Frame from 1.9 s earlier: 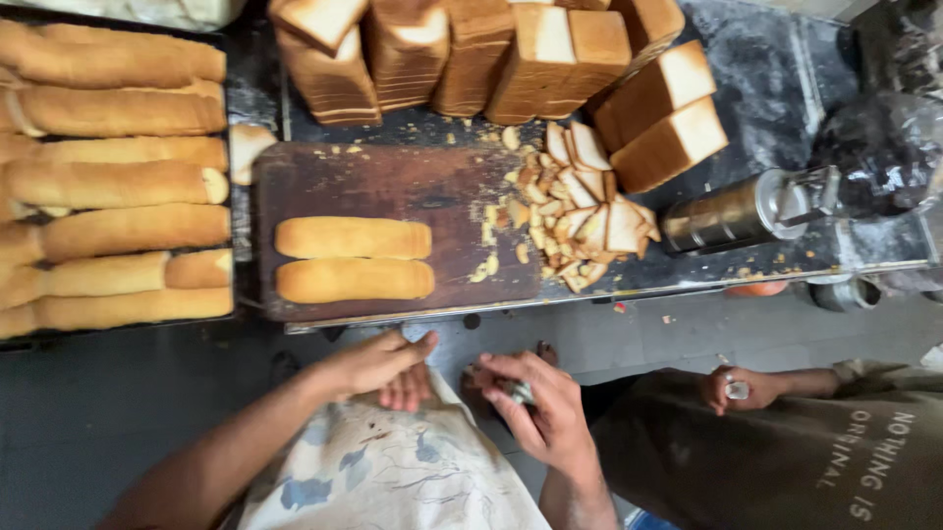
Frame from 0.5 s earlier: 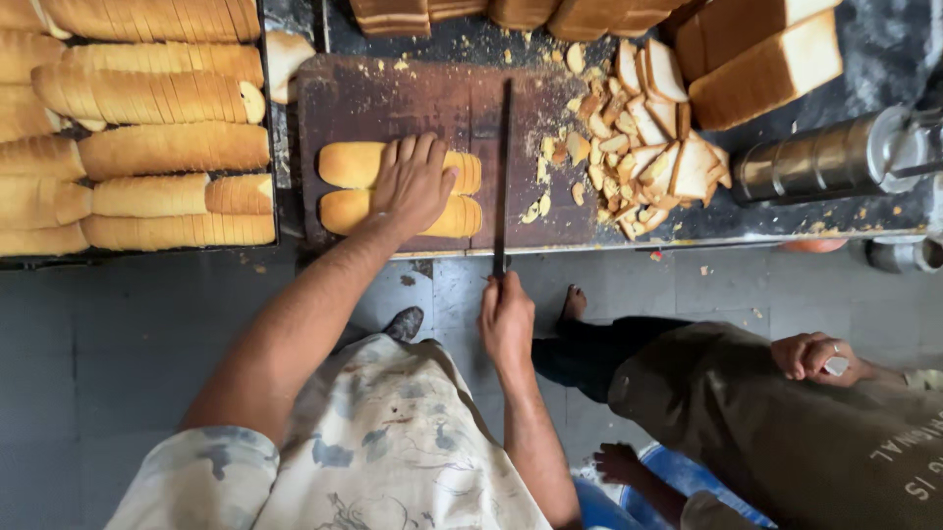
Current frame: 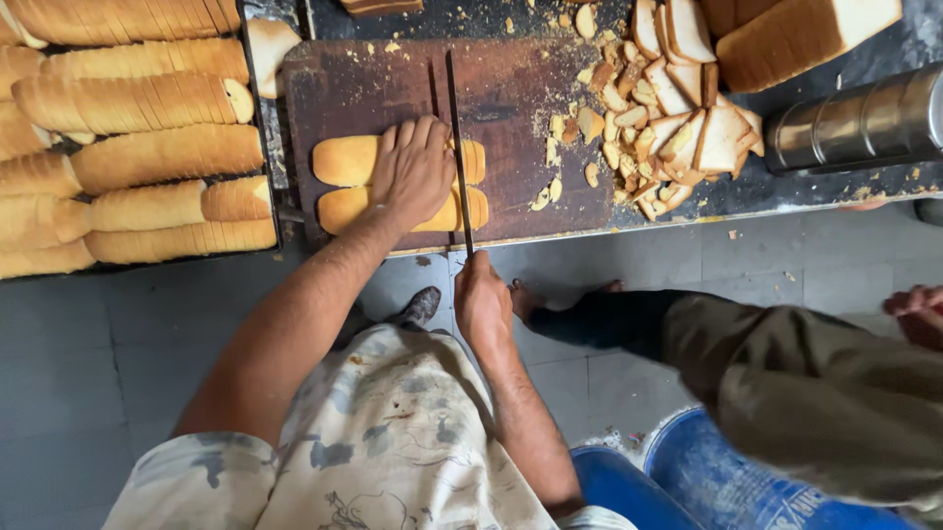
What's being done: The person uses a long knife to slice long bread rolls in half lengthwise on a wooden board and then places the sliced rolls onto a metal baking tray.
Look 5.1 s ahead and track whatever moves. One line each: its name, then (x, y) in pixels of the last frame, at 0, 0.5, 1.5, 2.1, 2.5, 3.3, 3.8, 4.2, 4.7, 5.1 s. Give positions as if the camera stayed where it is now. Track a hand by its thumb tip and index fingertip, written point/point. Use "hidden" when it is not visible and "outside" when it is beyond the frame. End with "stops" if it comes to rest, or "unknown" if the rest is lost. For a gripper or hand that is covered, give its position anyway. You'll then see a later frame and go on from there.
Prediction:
long dark-bladed knife: (460, 165) (460, 192) (455, 189) (462, 166) (459, 208) (452, 198) (452, 153) (455, 210) (451, 199) (453, 233)
left hand: (449, 155)/(445, 133) (449, 155)/(444, 136) (449, 154)/(439, 142) (445, 151)/(439, 137) (443, 155)/(438, 138) (441, 155)/(435, 142) (438, 152)/(433, 135) (433, 159)/(426, 142) stops
right hand: (465, 268)/(474, 269) (471, 287)/(472, 296) (455, 288)/(466, 284) (465, 277)/(477, 274) (460, 311)/(471, 308) (452, 296)/(464, 289) (458, 263)/(473, 255) (452, 307)/(468, 300) (446, 302)/(461, 293) (451, 328)/(466, 316)

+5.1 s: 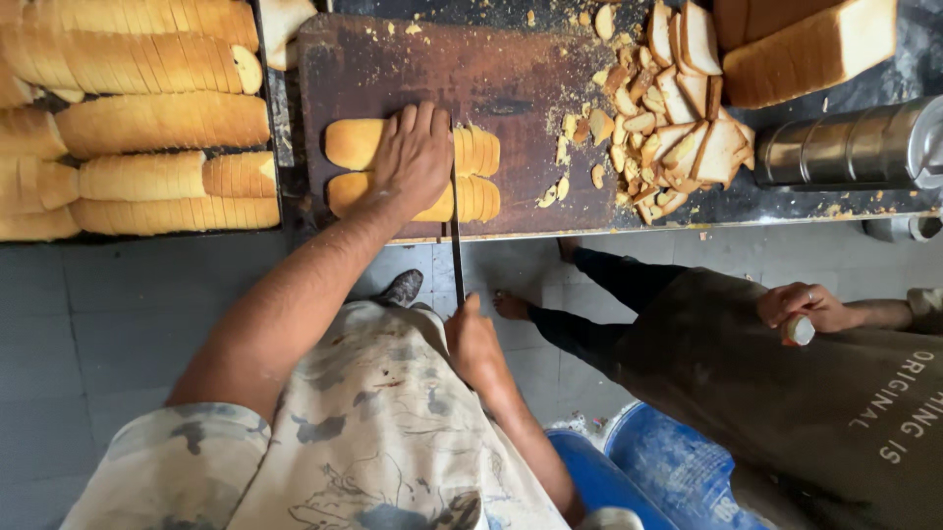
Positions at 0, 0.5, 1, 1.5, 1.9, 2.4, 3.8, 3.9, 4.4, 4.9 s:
long dark-bladed knife: (455, 213) (457, 140) (455, 144) (451, 133) (451, 141) (453, 164) (450, 147) (450, 147) (446, 155) (444, 205)
left hand: (445, 131)/(439, 119) (444, 131)/(439, 111) (441, 130)/(437, 116) (445, 127)/(441, 118) (444, 124)/(439, 116) (441, 126)/(439, 112) (436, 125)/(431, 112) (435, 125)/(430, 113) (431, 121)/(428, 111) (429, 121)/(426, 111)
right hand: (448, 308)/(463, 298) (449, 245)/(465, 242) (447, 249)/(458, 243) (444, 240)/(458, 233) (442, 247)/(457, 240) (448, 273)/(462, 265) (445, 252)/(461, 248) (442, 253)/(458, 250) (442, 266)/(456, 261) (440, 299)/(454, 286)

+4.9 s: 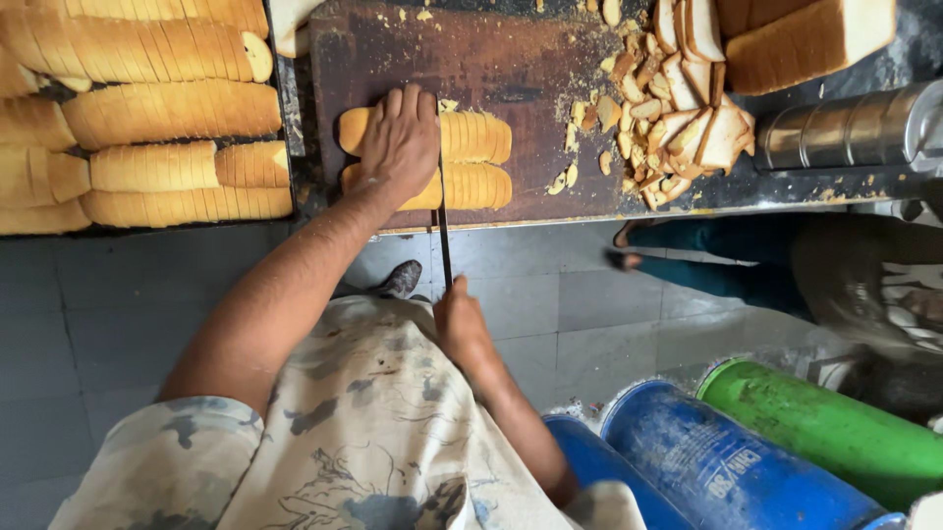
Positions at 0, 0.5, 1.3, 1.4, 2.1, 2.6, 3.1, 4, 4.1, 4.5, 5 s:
long dark-bladed knife: (442, 203) (443, 143) (439, 169) (435, 139) (439, 137) (435, 118) (440, 187) (434, 142) (434, 148) (432, 136) (431, 149)
right hand: (440, 297)/(454, 284) (442, 249)/(458, 238) (435, 271)/(450, 263) (430, 245)/(444, 237) (436, 245)/(449, 238) (436, 227)/(447, 222) (441, 290)/(455, 282) (436, 252)/(450, 244) (435, 260)/(447, 252) (429, 247)/(442, 238) (425, 257)/(440, 250)

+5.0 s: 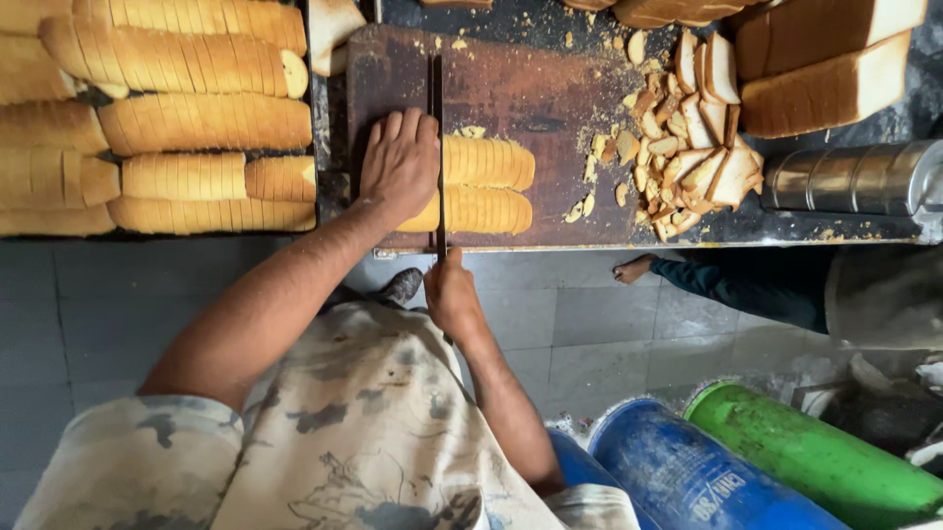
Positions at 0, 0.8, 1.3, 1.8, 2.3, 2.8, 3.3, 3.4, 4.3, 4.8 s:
long dark-bladed knife: (441, 166) (445, 165) (444, 183) (440, 213) (439, 158) (437, 165) (440, 212) (438, 211) (432, 154) (428, 178)
right hand: (430, 272)/(445, 265) (436, 276)/(453, 268) (438, 291)/(453, 286) (438, 316)/(449, 302) (434, 272)/(450, 264) (433, 277)/(446, 268) (433, 311)/(447, 296) (433, 313)/(446, 301) (427, 274)/(436, 259) (425, 288)/(438, 278)

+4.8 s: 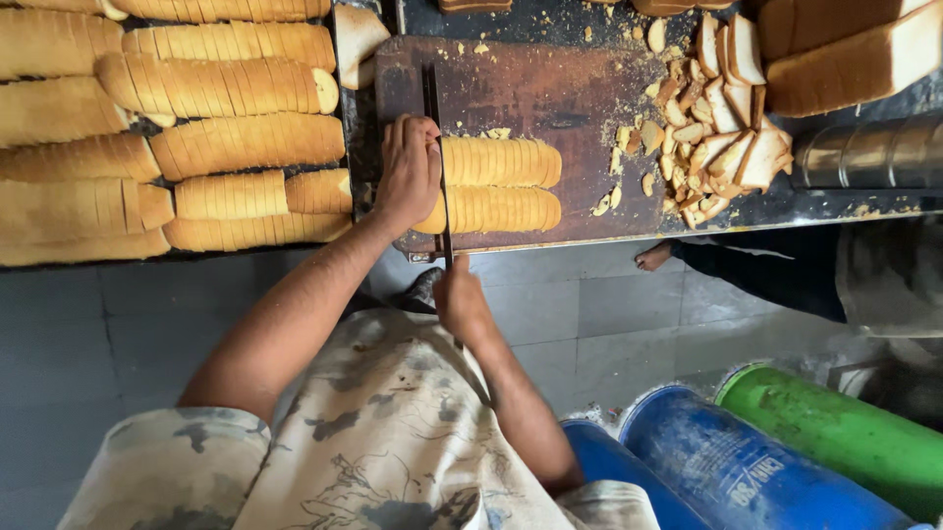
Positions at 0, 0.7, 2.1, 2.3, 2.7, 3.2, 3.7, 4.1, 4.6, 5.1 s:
long dark-bladed knife: (441, 175) (440, 160) (440, 153) (431, 158) (428, 165) (422, 159) (426, 177) (511, 173) (512, 195) (503, 196)
left hand: (431, 145)/(433, 133) (425, 152)/(426, 132) (418, 143)/(419, 129) (412, 152)/(417, 130) (409, 153)/(414, 129) (408, 152)/(415, 130) (408, 142)/(414, 127) (419, 142)/(424, 125) (454, 177)/(446, 131) (439, 219)/(436, 183)
right hand: (443, 285)/(455, 274) (441, 276)/(454, 265) (449, 272)/(460, 262) (439, 273)/(453, 264) (430, 280)/(445, 264) (428, 274)/(439, 258) (430, 284)/(444, 272) (489, 279)/(495, 274) (492, 296)/(493, 287) (495, 302)/(494, 292)

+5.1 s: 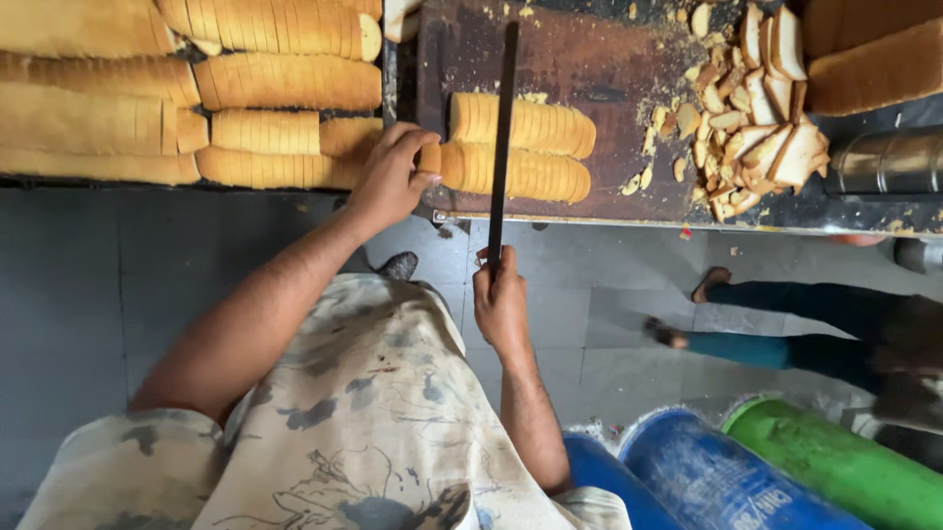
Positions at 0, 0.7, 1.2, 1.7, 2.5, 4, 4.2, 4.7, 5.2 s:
long dark-bladed knife: (502, 155) (433, 145) (433, 168) (432, 174) (425, 141) (586, 151) (569, 143) (582, 123) (583, 140)
long golden bread roll: (520, 124) (520, 124) (520, 124) (520, 124) (520, 124) (520, 124) (520, 124) (520, 124) (471, 151)
left hand: (436, 175)/(434, 136) (421, 170)/(417, 154) (420, 165)/(417, 157) (423, 173)/(419, 165) (417, 149)/(409, 129) (466, 142)/(453, 99) (384, 194)/(355, 166) (409, 150)/(400, 119) (407, 148)/(392, 113)
right hand: (486, 266)/(486, 256) (436, 257)/(445, 243) (428, 285)/(434, 269) (421, 279)/(430, 269) (417, 238)/(419, 232) (595, 247)/(610, 223) (588, 233)/(609, 208) (587, 198)/(621, 173) (526, 185)/(557, 138)

